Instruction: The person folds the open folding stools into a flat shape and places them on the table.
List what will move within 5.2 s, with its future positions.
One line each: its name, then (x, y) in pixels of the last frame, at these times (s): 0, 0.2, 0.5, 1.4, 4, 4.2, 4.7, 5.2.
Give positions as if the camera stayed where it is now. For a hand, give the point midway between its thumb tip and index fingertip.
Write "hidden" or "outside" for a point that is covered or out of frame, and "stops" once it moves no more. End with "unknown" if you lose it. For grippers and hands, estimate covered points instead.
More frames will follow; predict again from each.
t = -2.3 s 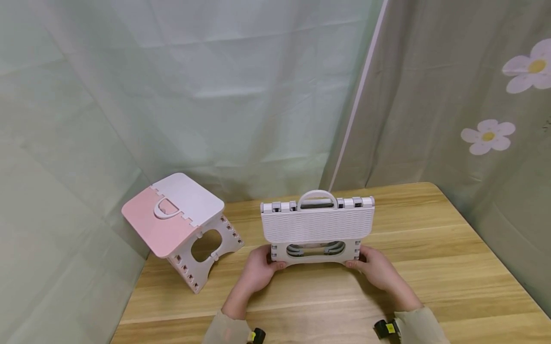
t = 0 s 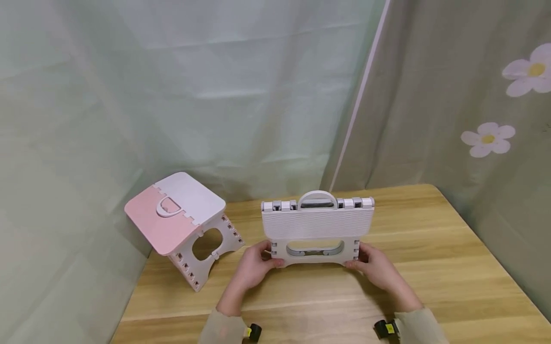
white and gray folding stool: (317, 228) (317, 227) (321, 221) (343, 235) (389, 235) stops
left hand: (272, 257) (273, 256) (282, 260) (310, 272) (353, 271) (353, 274) (356, 276) (352, 271)
right hand: (338, 256) (338, 255) (348, 254) (382, 264) unknown

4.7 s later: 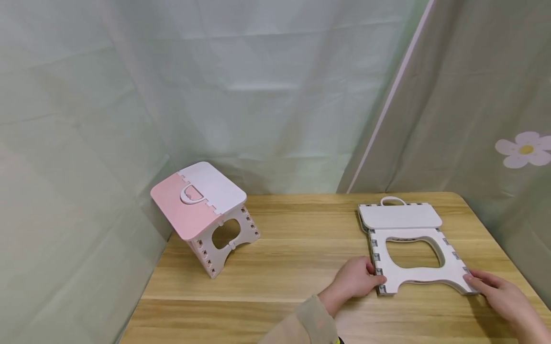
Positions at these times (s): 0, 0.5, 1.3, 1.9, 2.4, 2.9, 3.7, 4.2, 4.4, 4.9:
pink and white folding stool: (205, 216) (205, 216) (205, 216) (205, 216) (205, 216) (205, 216) (209, 216) (216, 217) (221, 217) (231, 222)
left hand: (372, 280) (368, 274) (294, 260) (226, 260) (185, 257) (192, 253) (206, 250) (225, 249) (234, 249) (251, 252)

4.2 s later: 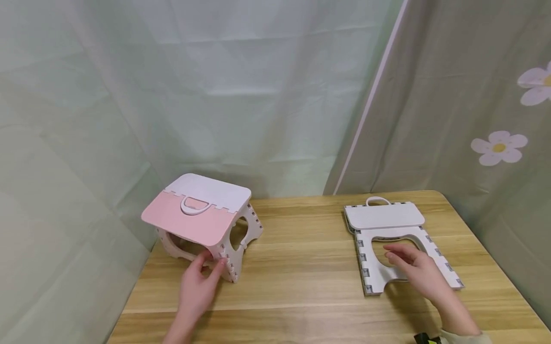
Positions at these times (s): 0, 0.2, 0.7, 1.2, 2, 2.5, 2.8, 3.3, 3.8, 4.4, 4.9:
pink and white folding stool: (201, 224) (206, 224) (217, 228) (236, 230) (278, 235) (278, 236) (278, 235) (277, 235) (277, 235) (279, 235) (288, 231)
left hand: (211, 256) (220, 256) (238, 259) (265, 259) (309, 264) (300, 266) (275, 291) (203, 264) (225, 273) (238, 273) (246, 273)
right hand: (376, 251) (372, 252) (363, 255) (351, 257) (317, 260) (311, 263) (310, 263) (310, 264) (311, 267) (310, 266) (316, 267)

